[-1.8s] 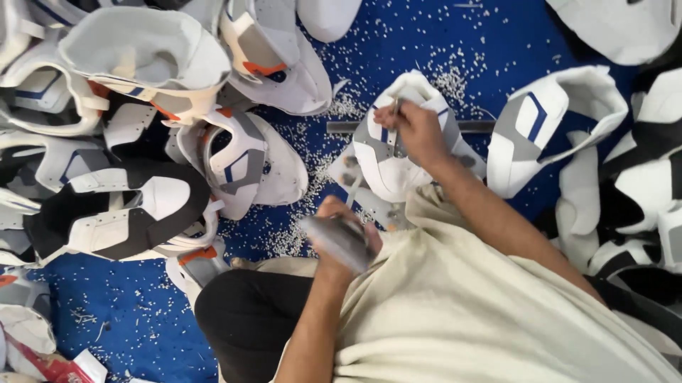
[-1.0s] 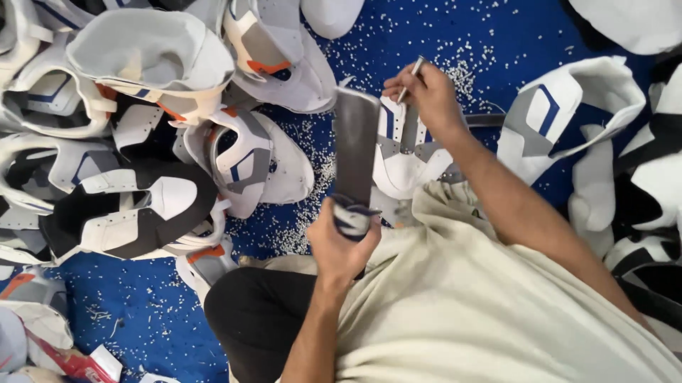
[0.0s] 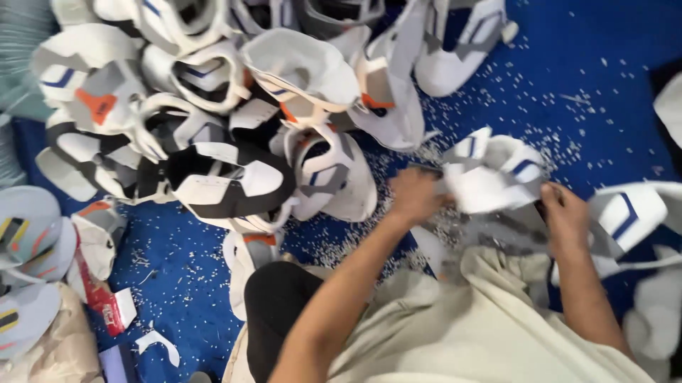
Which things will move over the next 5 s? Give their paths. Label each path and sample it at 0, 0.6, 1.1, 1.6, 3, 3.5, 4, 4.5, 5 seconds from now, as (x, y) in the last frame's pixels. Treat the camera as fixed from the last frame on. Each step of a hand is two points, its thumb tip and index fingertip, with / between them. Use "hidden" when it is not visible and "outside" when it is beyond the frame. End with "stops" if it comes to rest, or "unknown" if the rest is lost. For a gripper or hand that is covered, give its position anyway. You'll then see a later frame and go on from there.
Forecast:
flat metal striking bar with wrapped handle: (394, 227) (383, 235) (383, 235) (383, 235) (383, 235) (383, 235) (383, 235) (393, 227) (373, 233)
small metal hole punch: hidden hidden hidden hidden hidden hidden hidden (535, 192) (500, 190)
white and gray shoe upper with blue stripes: (492, 172) (493, 99) hidden hidden hidden hidden hidden hidden hidden
white and gray shoe upper with blue stripes: (631, 221) (631, 221) (631, 221) (631, 221) (502, 180) (494, 190) stops
worn white square punching board: (480, 229) (480, 229) (480, 229) (493, 193) (535, 192) stops
left hand: (455, 200)/(439, 174) (518, 108)/(499, 92) (423, 169)/(407, 140) (441, 202)/(438, 169) (484, 172)/(494, 151) (442, 212)/(466, 203) (443, 247)/(467, 234) (410, 264)/(419, 234) (375, 284)/(360, 244)
right hand: (543, 188)/(544, 184) (539, 174)/(546, 138) (556, 212)/(570, 196) (544, 224)/(559, 218) (530, 203)/(542, 161) (527, 224)/(516, 196) (506, 228)/(495, 214) (521, 194)/(517, 191) (492, 195)/(489, 193)

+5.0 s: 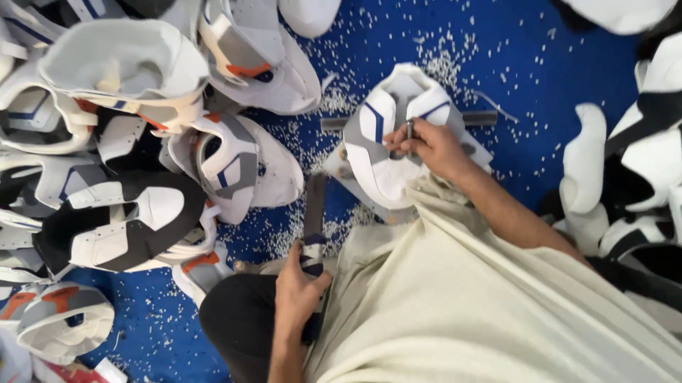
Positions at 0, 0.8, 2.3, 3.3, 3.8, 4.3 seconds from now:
flat metal striking bar with wrapped handle: (314, 218) (349, 186) (389, 170) (253, 318) (348, 175) (279, 361)
small metal hole punch: (409, 134) (425, 122) hidden (424, 87) (430, 84) (381, 136)
left hand: (327, 276)/(299, 242) (376, 240)/(350, 230) (385, 227)/(362, 211) (390, 270)/(347, 245) (370, 231)/(346, 219) (369, 309)/(327, 288)
right hand: (405, 142)/(401, 141) (423, 114)/(416, 121) (417, 139)/(402, 124) (423, 80)/(417, 89) (435, 66)/(431, 68) (376, 143)/(373, 142)

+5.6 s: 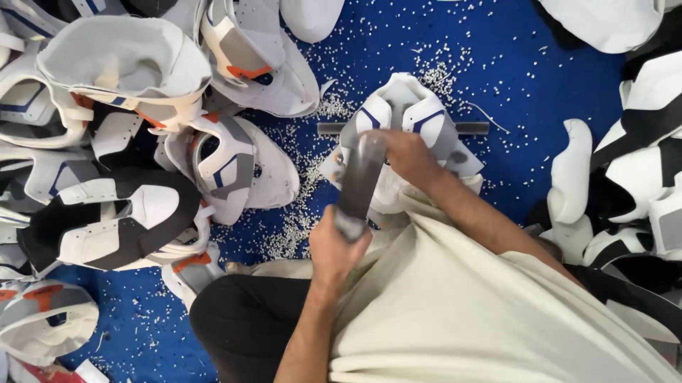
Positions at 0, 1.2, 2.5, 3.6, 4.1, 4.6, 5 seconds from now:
flat metal striking bar with wrapped handle: (360, 183) (335, 170) (344, 211) (344, 211) (342, 213) stops
small metal hole punch: hidden (396, 90) hidden hidden hidden (444, 128) (410, 121)
white and gray shoe upper with blue stripes: (399, 136) (399, 136) outside hidden hidden hidden hidden
white and gray shoe upper with blue stripes: (604, 23) (604, 23) outside (414, 77) (394, 129) (404, 121) (404, 121)
left hand: (368, 228)/(343, 217) (370, 229)/(338, 218) (280, 87)/(278, 91) (372, 117)/(392, 92) (379, 185)/(392, 174) (391, 218)/(398, 201) (338, 271)/(313, 230)
right hand: (382, 138)/(372, 135) (393, 81)/(389, 86) (609, 25)/(667, 2) (439, 87)/(425, 60) (427, 189)/(406, 164) (433, 141)/(425, 136) (402, 127)/(400, 128)

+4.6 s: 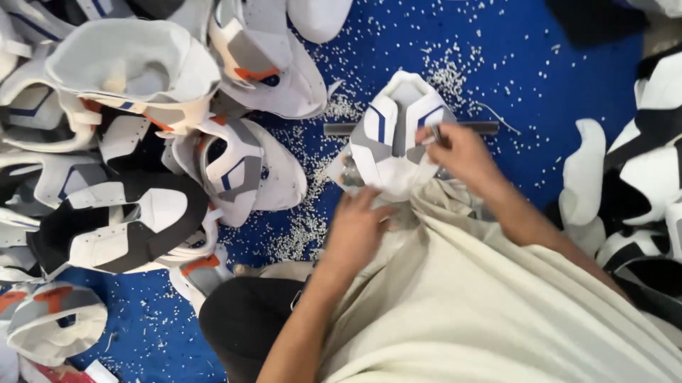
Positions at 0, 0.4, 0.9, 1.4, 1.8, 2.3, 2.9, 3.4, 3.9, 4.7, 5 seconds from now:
flat metal striking bar with wrapped handle: (335, 225) (334, 227) (323, 198) (375, 185) (235, 321) (355, 176) (312, 243) (289, 236) (353, 172) (327, 191) (269, 253)
small metal hole punch: (438, 135) (403, 129) (401, 140) (420, 131) (407, 121) (407, 113) (403, 112) (414, 97) (422, 90) (385, 125) (377, 127)
left hand: (387, 226)/(394, 209) (335, 281)/(309, 240) (345, 288)/(303, 231) (376, 247)/(353, 229) (370, 280)/(334, 265) (379, 239)/(353, 224) (371, 231)/(349, 227) (372, 247)/(340, 222) (375, 236)/(350, 226) (355, 246)/(334, 237) (348, 274)/(318, 267)
right hand: (427, 148)/(419, 144) (396, 135)/(393, 136) (394, 144)/(392, 144) (408, 130)/(402, 130) (399, 126)/(396, 129) (402, 110)/(397, 113) (398, 111)/(394, 117) (409, 89)/(405, 95) (423, 75)/(413, 86) (381, 126)/(377, 127) (373, 130)/(369, 131)

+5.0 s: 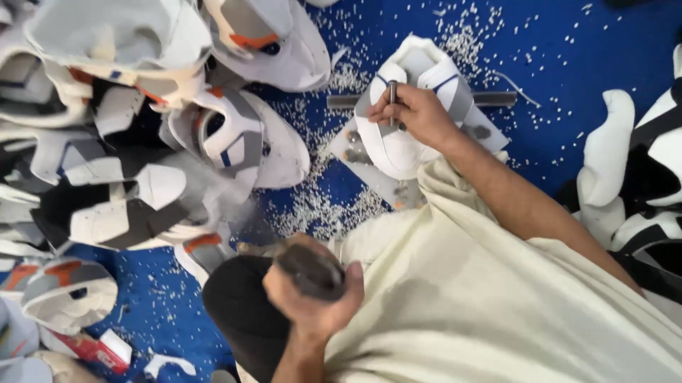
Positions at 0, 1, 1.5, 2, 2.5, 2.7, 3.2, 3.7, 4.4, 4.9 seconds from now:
flat metal striking bar with wrapped handle: (272, 239) (274, 320) (308, 272) (327, 240) (286, 204) (345, 183) outside (332, 228) (342, 198) (342, 198)
small metal hole punch: (392, 102) (393, 108) (396, 96) (396, 84) (400, 66) (385, 101) (399, 57) (485, 52) hidden hidden
white and gray shoe upper with blue stripes: (410, 109) (410, 109) (410, 109) (410, 109) (410, 109) (410, 109) (410, 109) (410, 109) outside hidden
left hand: (355, 260)/(325, 252) (359, 236)/(337, 226) (368, 221)/(342, 211) (369, 211)/(342, 201) (366, 228)/(328, 227) (366, 196)/(345, 190) (359, 261)/(314, 248) (336, 274)/(305, 253) (246, 102)/(230, 86) (339, 168)/(331, 147)
right hand: (387, 106)/(383, 106) (385, 115)/(380, 113) (388, 96)/(383, 98) (390, 87)/(383, 89) (393, 64)/(389, 68) (388, 98)/(378, 91) (391, 57)/(390, 58) (477, 50)/(466, 48) outside (498, 101)/(490, 95)

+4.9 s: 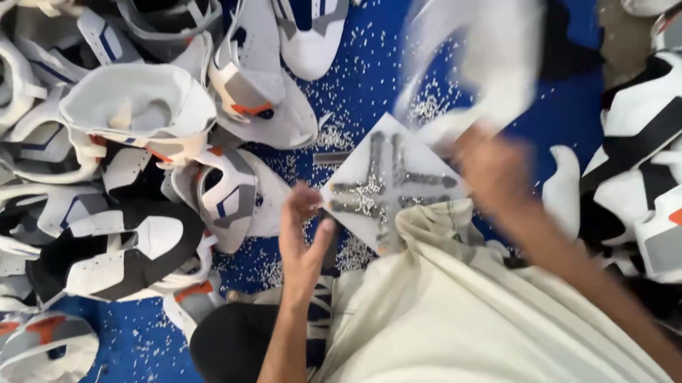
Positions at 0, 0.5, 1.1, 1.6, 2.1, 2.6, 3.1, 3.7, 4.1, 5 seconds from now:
flat metal striking bar with wrapped handle: (328, 250) (328, 250) (328, 250) (328, 250) (324, 241) (281, 276) (350, 194) (369, 188) (345, 254) (350, 192)
small metal hole punch: hidden hidden hidden (432, 150) (399, 156) (397, 166) (409, 138) (404, 155) (400, 150) (408, 119)
white and gray shoe upper with blue stripes: (474, 69) (391, 117) (389, 159) (384, 151) stops
left hand: (324, 208)/(317, 190) (353, 147)/(356, 109) (374, 210)/(384, 190) (382, 230)/(379, 203) (337, 289)/(304, 249) (359, 322)/(284, 269) (369, 253)/(345, 243) (376, 249)/(355, 234) (372, 245)/(354, 237) (377, 253)/(349, 240)
right hand: (462, 150)/(456, 145) (411, 119)/(455, 82) (422, 212)/(406, 183) (425, 160)/(415, 155) (391, 162)/(390, 160) (391, 169)/(381, 159) (404, 133)/(397, 139) (401, 158)/(401, 155) (395, 154)/(387, 150) (403, 112)/(398, 117)

